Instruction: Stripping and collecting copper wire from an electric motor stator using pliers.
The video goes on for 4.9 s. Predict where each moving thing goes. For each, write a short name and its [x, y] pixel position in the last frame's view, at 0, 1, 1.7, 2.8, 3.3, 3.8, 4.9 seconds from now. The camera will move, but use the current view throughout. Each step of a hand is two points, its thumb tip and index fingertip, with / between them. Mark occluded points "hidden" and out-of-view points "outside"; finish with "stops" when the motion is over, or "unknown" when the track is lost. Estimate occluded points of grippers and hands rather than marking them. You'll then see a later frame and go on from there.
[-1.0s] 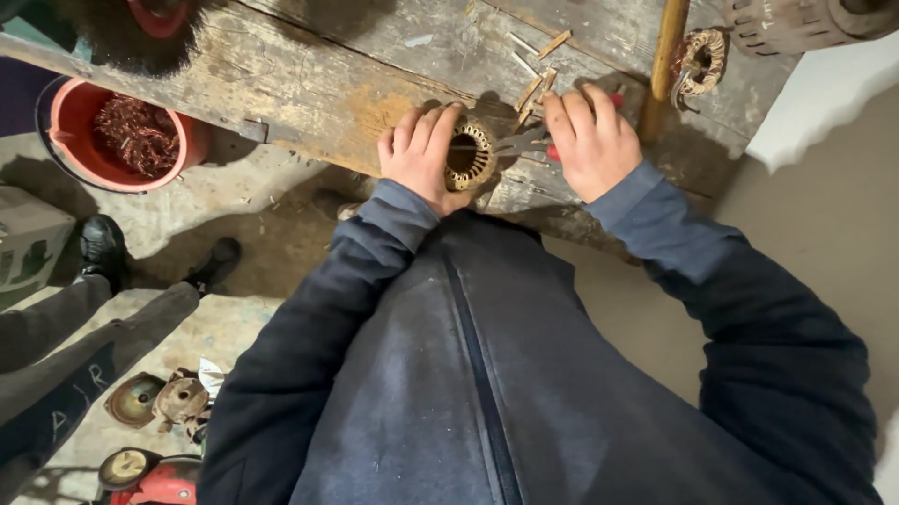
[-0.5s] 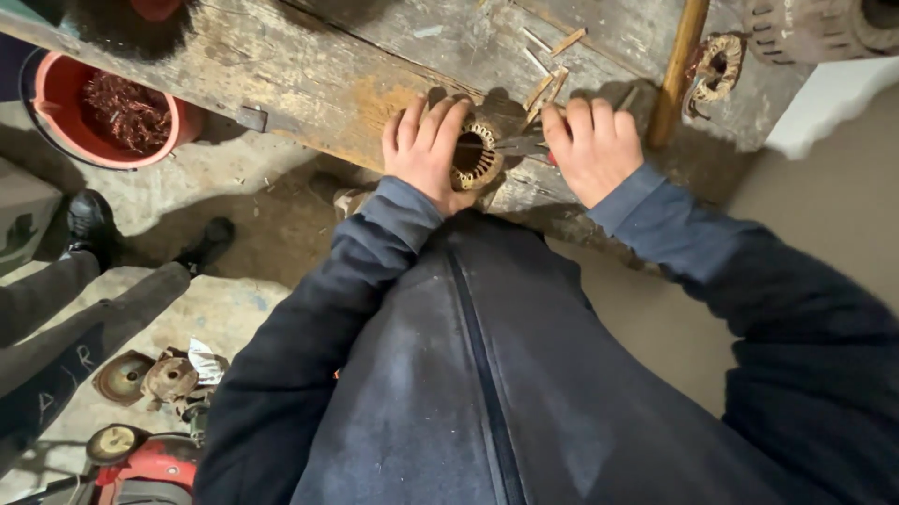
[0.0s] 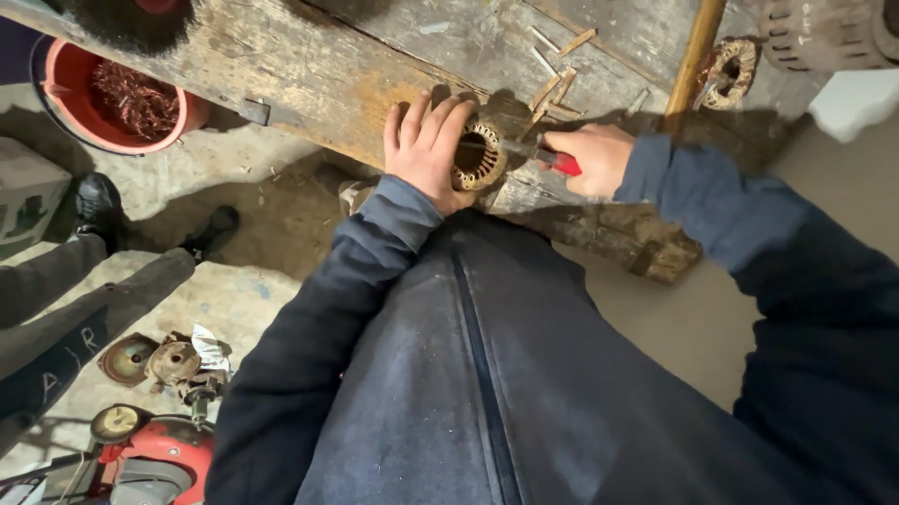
red-handled pliers: [542, 154] [670, 126] [610, 142] [547, 152] [622, 151] [584, 127] [659, 89]
small slotted motor stator: [475, 156] [472, 154] [528, 146] [475, 153] stops
left hand: [475, 186]/[468, 102] [464, 195]/[472, 99] [546, 140]/[545, 121] [479, 191]/[467, 100] stops
right hand: [569, 182]/[550, 156] [712, 148]/[720, 125] [623, 167]/[631, 127] [570, 142]/[568, 105] [643, 160]/[643, 133] [605, 117]/[612, 85] [689, 94]/[696, 81]

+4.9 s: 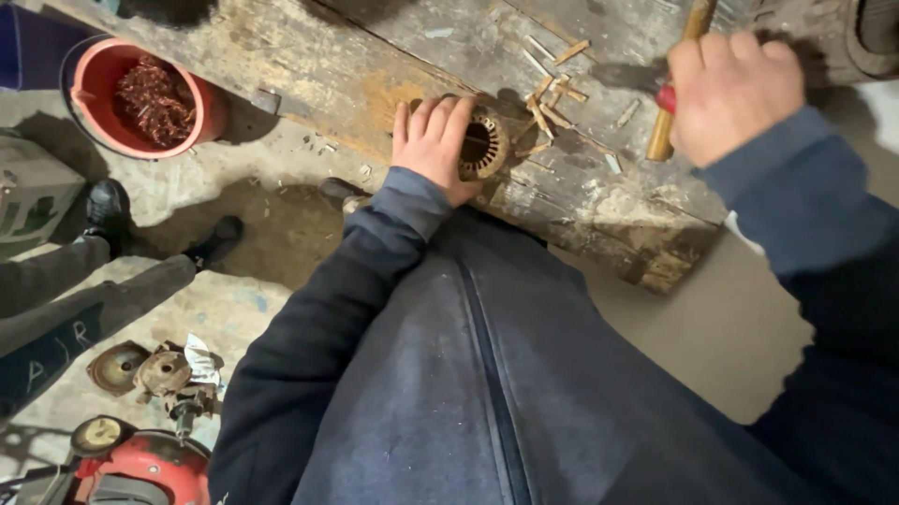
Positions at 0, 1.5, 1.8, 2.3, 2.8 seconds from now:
red-handled pliers: [652, 81] [541, 117] [595, 113] [622, 62] [628, 77]
bunch of copper wire pieces: [548, 102] [548, 102] [548, 102] [563, 66] hidden
left hand: [477, 180]/[467, 94] [472, 183]/[467, 94] [520, 183]/[508, 79] [593, 48]/[593, 47] [560, 119]/[552, 38]
right hand: [680, 86]/[685, 73] [564, 122]/[557, 103] [631, 115]/[625, 101] [627, 92]/outside [702, 44]/[695, 11]

